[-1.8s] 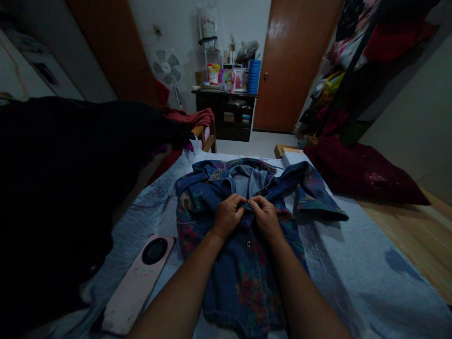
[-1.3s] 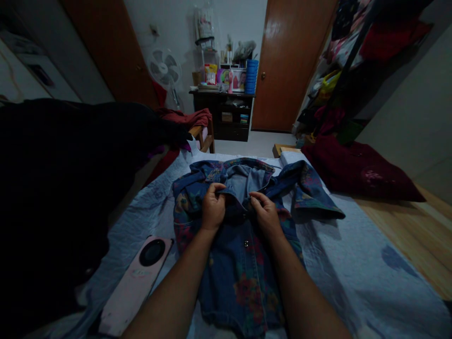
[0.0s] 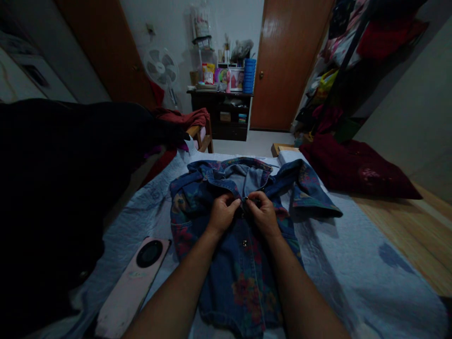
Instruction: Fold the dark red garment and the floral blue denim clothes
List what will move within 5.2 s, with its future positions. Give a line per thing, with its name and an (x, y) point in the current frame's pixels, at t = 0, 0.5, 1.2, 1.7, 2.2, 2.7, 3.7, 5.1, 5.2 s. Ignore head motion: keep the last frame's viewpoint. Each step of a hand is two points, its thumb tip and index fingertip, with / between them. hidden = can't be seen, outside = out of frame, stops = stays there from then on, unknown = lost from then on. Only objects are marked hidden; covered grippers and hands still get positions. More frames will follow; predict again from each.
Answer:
left hand: (242, 200)/(243, 196) (243, 204)/(244, 200) (242, 206)/(243, 206) (240, 205)/(242, 205) (243, 207)/(244, 209) (240, 203)/(238, 203) (232, 203)/(231, 202) (241, 199)/(245, 205) (242, 203)/(243, 205)

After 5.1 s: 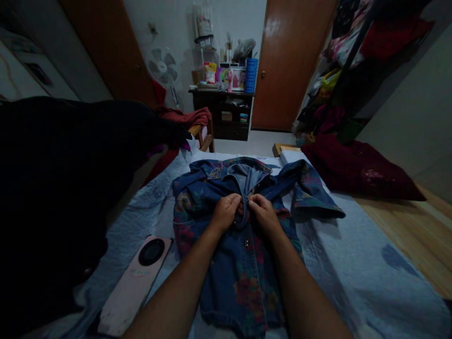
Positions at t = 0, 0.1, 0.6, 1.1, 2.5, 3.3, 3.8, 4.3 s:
left hand: (243, 199)/(247, 205) (244, 202)/(246, 205) (243, 206)/(244, 206) (245, 207)/(245, 208) (238, 206)/(239, 190) (251, 207)/(251, 202) (254, 214)/(252, 212) (254, 217)/(253, 214)
right hand: (248, 202)/(250, 204) (247, 202)/(248, 205) (246, 202)/(246, 204) (247, 203)/(248, 204) (251, 203)/(255, 184) (256, 195)/(259, 191) (254, 197)/(256, 189) (255, 196)/(259, 193)

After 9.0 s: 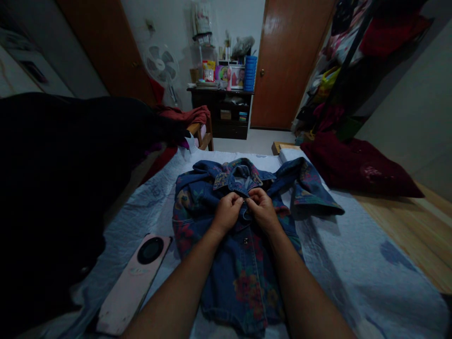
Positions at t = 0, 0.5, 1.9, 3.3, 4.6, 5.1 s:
left hand: (242, 199)/(242, 205) (243, 197)/(242, 201) (245, 214)/(244, 186) (240, 197)/(239, 189) (236, 200)/(239, 195) (237, 203)/(239, 196)
right hand: (246, 199)/(249, 195) (244, 201)/(247, 195) (251, 203)/(251, 192) (248, 202)/(241, 197) (246, 202)/(243, 202) (247, 206)/(241, 207)

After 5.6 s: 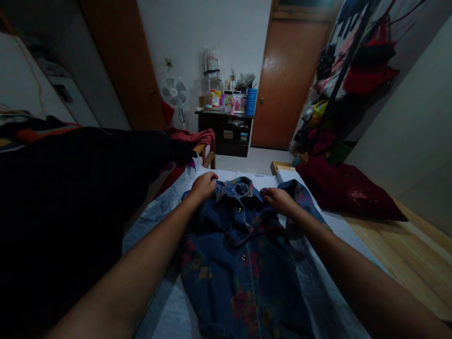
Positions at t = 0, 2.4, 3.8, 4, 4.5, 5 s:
floral blue denim shirt: (242, 250) (241, 235) (243, 231) (247, 234) (247, 231) (247, 229)
left hand: (214, 183)/(219, 180) (227, 173)/(225, 159) (248, 312)/(257, 285) (239, 277)/(246, 270) (222, 250)/(224, 233) (224, 271)/(238, 259)
right hand: (265, 198)/(263, 201) (273, 169)/(277, 164) (281, 260)/(277, 242) (292, 249)/(287, 234) (269, 309)/(276, 259) (325, 280)/(321, 262)

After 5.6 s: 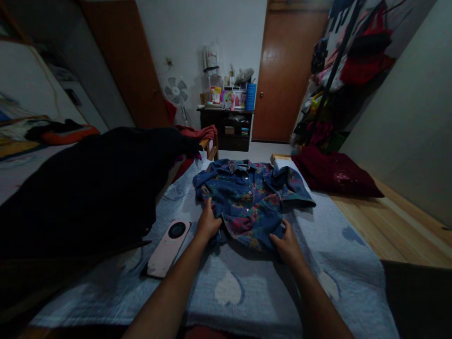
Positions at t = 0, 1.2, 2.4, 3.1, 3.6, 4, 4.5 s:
floral blue denim shirt: (246, 204) (249, 218) (248, 216) (255, 198) (253, 193) (250, 203) (241, 210)
left hand: (224, 217)/(211, 196) (227, 198)/(219, 182) (248, 218)/(231, 205) (254, 195)/(251, 187) unknown
right hand: (271, 233)/(279, 219) (285, 196)/(280, 193) (265, 224)/(278, 209) (268, 184)/(264, 173) (248, 205)/(238, 188) (246, 220)/(239, 205) (268, 211)/(278, 197)

